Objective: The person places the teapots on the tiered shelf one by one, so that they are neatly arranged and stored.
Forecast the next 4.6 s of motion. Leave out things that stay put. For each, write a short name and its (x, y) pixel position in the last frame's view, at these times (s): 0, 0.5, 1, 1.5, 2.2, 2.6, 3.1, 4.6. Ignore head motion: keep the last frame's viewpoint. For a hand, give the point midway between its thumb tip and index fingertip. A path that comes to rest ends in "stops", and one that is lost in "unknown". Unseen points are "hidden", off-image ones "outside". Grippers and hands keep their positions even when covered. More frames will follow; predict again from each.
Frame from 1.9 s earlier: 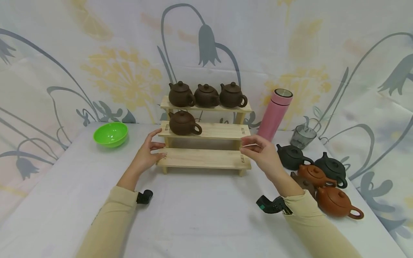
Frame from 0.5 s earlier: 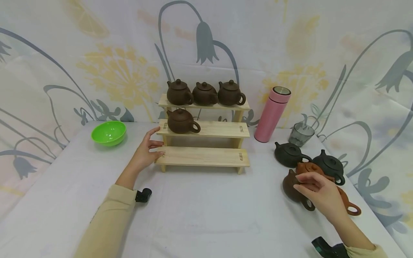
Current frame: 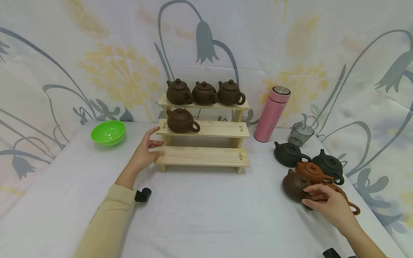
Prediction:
dark brown clay teapot: (296, 186) (296, 186) (276, 183) (256, 173) (234, 143) (220, 132) (214, 124) (208, 120)
right hand: (303, 194) (304, 199) (286, 192) (268, 182) (248, 153) (234, 140) (226, 130) (253, 135)

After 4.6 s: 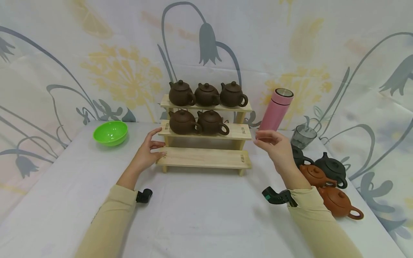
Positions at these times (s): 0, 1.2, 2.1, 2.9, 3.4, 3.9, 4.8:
reddish-brown clay teapot: (336, 201) (336, 201) (336, 201) (333, 203) (325, 202) (292, 190) (269, 157)
right hand: (256, 137) (308, 166) (337, 188) (347, 208) (342, 212) (309, 198) (285, 165)

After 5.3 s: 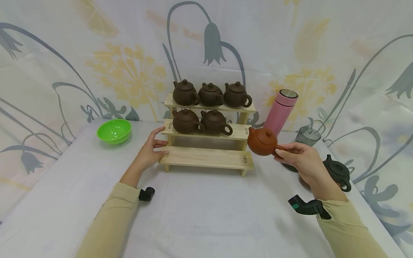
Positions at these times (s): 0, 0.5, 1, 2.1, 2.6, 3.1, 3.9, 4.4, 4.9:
reddish-brown clay teapot: (262, 141) (253, 131) (243, 126) (240, 123) stops
right hand: (277, 149) (265, 137) (256, 131) (267, 139) (284, 148) (300, 159) (324, 177) (335, 182) (331, 185)

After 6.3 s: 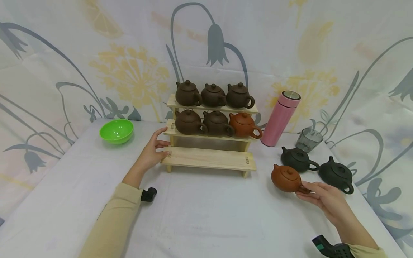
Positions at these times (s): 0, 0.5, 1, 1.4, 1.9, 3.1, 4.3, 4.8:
small reddish-brown clay teapot: (286, 178) (265, 169) (241, 164) (224, 163) (204, 159) (191, 153) stops
right hand: (301, 182) (282, 174) (257, 168) (239, 166) (219, 161) (222, 162) (299, 168) (316, 169)

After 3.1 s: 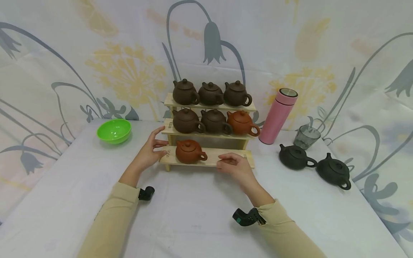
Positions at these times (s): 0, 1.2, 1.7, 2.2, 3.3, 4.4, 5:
flat black clay teapot: (294, 157) (294, 157) (294, 157) (294, 157) (285, 163) (267, 163) (244, 160)
right hand: (220, 160) (296, 165) (314, 166) (307, 162) (298, 173) (286, 173) (263, 168)

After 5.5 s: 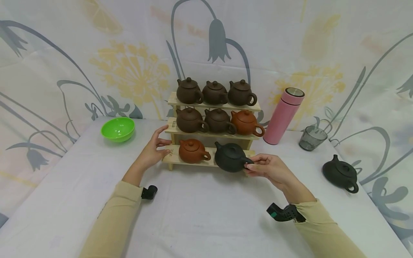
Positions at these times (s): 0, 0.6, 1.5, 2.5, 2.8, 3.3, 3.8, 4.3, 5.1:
flat black clay teapot: (230, 157) (221, 153) stops
black clay teapot: (339, 173) (339, 173) (339, 173) (339, 173) (339, 173) (340, 173) (337, 174) (310, 173) (274, 165)
right hand: (250, 164) (239, 159) (288, 167) (349, 180) (357, 181) (355, 183) (345, 186) (325, 186) (294, 177)

